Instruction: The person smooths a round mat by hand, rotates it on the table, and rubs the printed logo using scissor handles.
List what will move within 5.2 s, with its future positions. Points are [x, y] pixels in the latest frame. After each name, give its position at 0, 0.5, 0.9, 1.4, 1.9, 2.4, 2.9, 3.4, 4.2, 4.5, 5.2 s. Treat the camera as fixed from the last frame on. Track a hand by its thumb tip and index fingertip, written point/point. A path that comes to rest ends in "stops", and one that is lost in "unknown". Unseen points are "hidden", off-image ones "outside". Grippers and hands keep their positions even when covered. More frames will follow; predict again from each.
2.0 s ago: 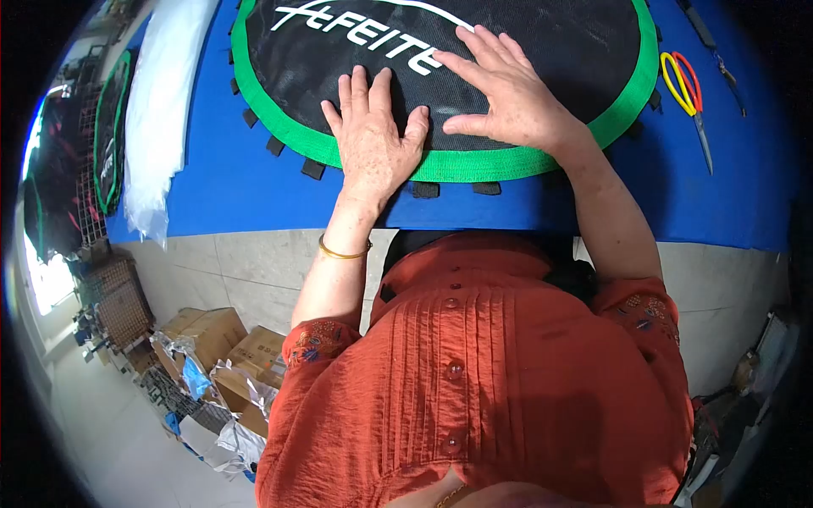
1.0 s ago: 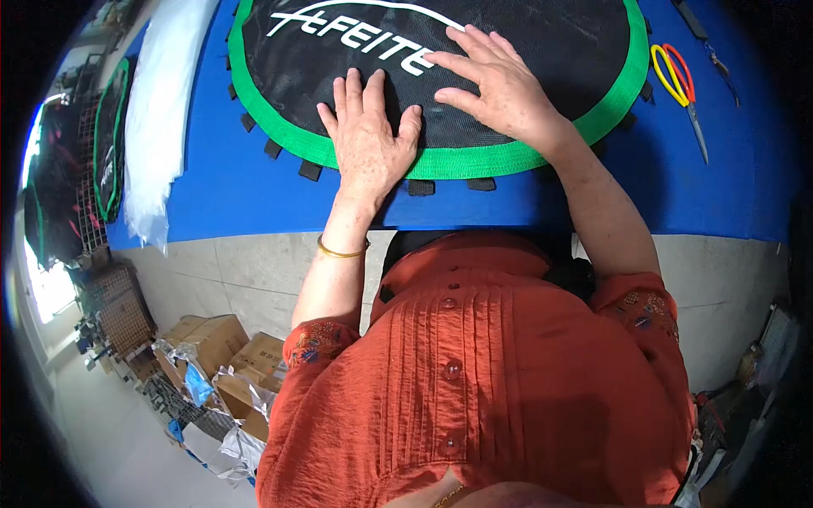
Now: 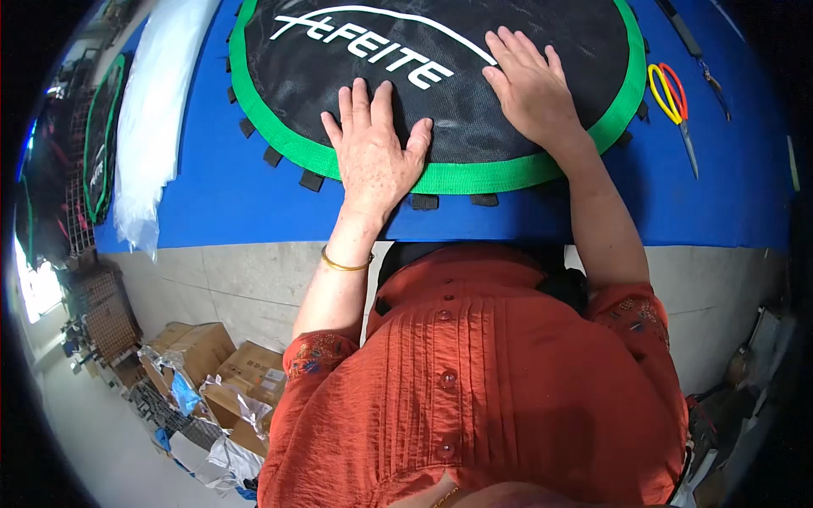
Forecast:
right hand: [488, 72]/[491, 37] [488, 70]/[491, 38] [494, 127]/[490, 84] [488, 93]/[494, 52] [478, 134]/[475, 87] [465, 173]/[450, 128] [454, 201]/[444, 145] [525, 180]/[515, 141] [461, 166]/[449, 127] [443, 166]/[430, 126] [457, 198]/[441, 151]

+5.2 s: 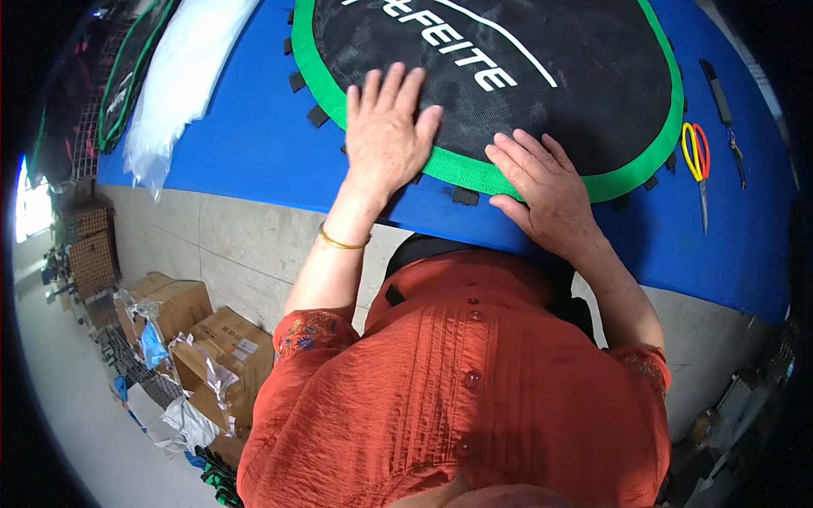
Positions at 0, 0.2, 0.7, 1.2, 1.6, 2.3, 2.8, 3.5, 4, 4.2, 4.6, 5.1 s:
round black mat with green rim and white logo: [490, 48] [486, 35] [464, 33] [469, 55] [472, 37] [467, 26] stops
left hand: [434, 109]/[418, 69] [401, 106]/[378, 70] [523, 216]/[511, 162] [430, 150]/[436, 130] [456, 120]/[452, 78] [457, 66]/[454, 61] [460, 11]/outside [457, 16]/outside [457, 18]/outside [455, 19]/outside stops
right hand: [497, 200]/[494, 152] [510, 191]/[505, 148] [583, 136]/[575, 104] [496, 146]/[486, 110] [482, 167]/[485, 106] [452, 39]/[464, 4] [460, 38]/[466, 3] outside outside outside outside outside

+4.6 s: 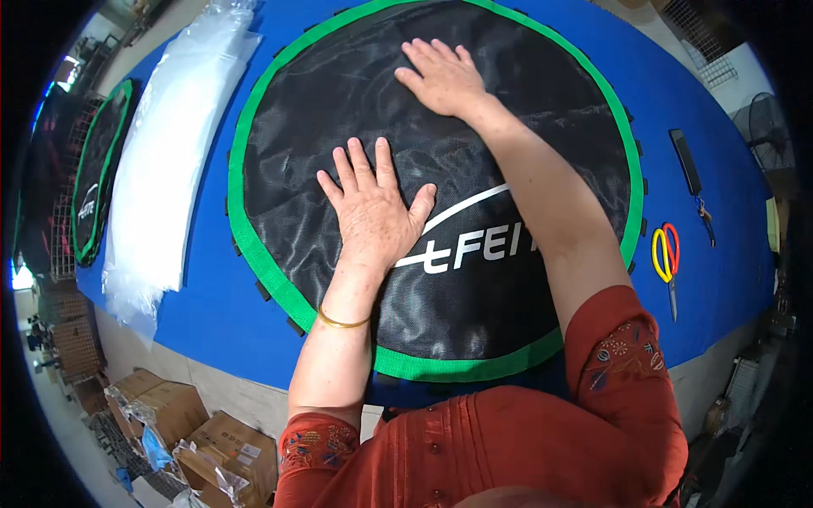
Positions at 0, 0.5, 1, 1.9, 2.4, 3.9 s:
right hand: [400, 74]/[409, 43] [499, 56]/[504, 39] [483, 85]/[496, 64] [392, 109]/[402, 71] [377, 69]/[396, 37] [265, 194]/[255, 153]

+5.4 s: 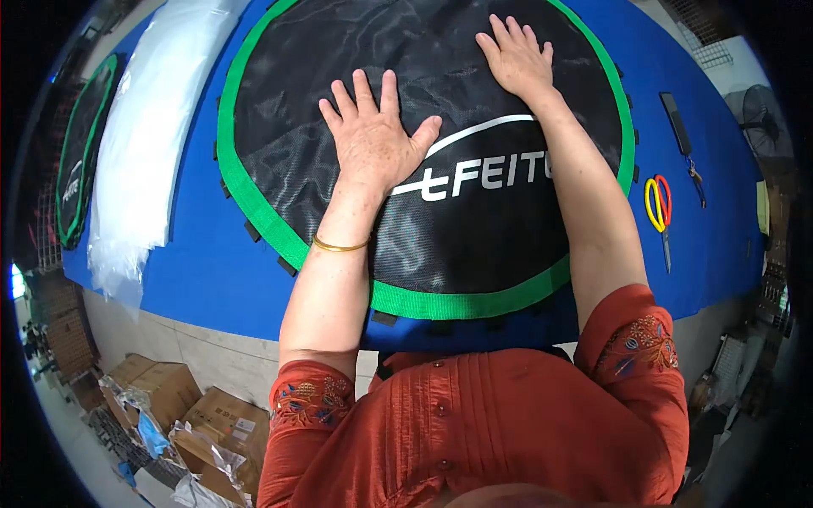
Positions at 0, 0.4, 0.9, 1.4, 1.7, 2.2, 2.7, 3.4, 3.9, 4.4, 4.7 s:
left hand: [434, 120]/[385, 70] [408, 108]/[386, 71] [425, 113]/[382, 70] [473, 118]/[437, 74] [575, 137]/[536, 85] [490, 111]/[442, 68] [304, 135]/[266, 111] stops
right hand: [479, 39]/[496, 15] [439, 85]/[461, 49] [510, 100]/[525, 67] [522, 97]/[541, 67] [522, 101]/[536, 66] [526, 101]/[543, 68] unknown

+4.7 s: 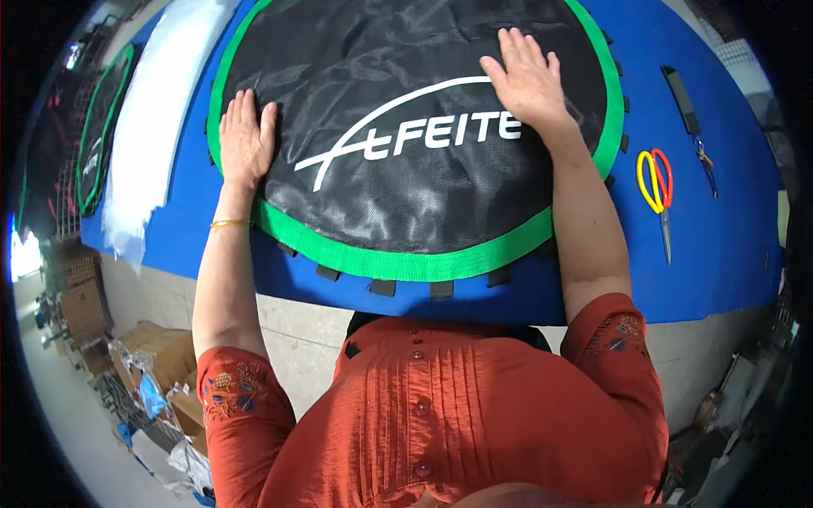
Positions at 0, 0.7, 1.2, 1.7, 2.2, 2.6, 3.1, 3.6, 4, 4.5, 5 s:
scissors with red and yellow handles: [662, 207] [662, 207] [662, 207] [655, 209] [636, 214] [633, 205] [617, 159] [378, 139] [376, 113] [365, 119] [360, 107]
left hand: [272, 107]/[247, 90] [270, 108]/[247, 90] [271, 107]/[247, 92] [279, 112]/[250, 96] [285, 119]/[253, 99] [287, 119]/[255, 99] [294, 122]/[255, 104] [295, 123]/[254, 104] [306, 129]/[256, 104] stops
right hand: [485, 62]/[507, 30] [486, 60]/[507, 32] [636, 161]/[657, 140] [653, 223]/[658, 200] [634, 222]/[651, 214] [631, 205]/[632, 212] [619, 171]/[613, 149] [376, 139]/[380, 141] [376, 123]/[377, 132] [361, 128]/[379, 126] [353, 122]/[368, 112]

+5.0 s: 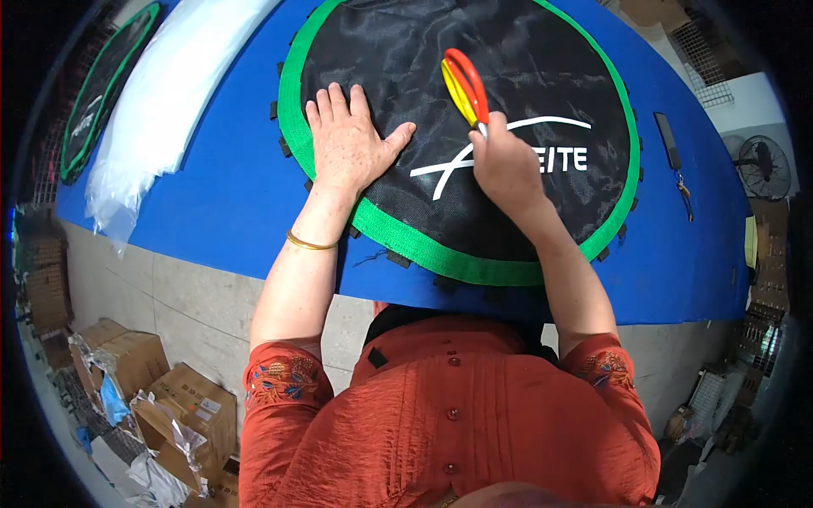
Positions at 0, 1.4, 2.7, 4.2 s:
scissors with red and yellow handles: [480, 122] [536, 99] [530, 108] [607, 147]
left hand: [406, 127]/[351, 84] [406, 127]/[352, 84] [406, 127]/[354, 84] [432, 133]/[413, 110]
right hand: [471, 134]/[487, 129] [530, 112]/[537, 114] [530, 126]/[533, 123] [603, 158]/[608, 153]

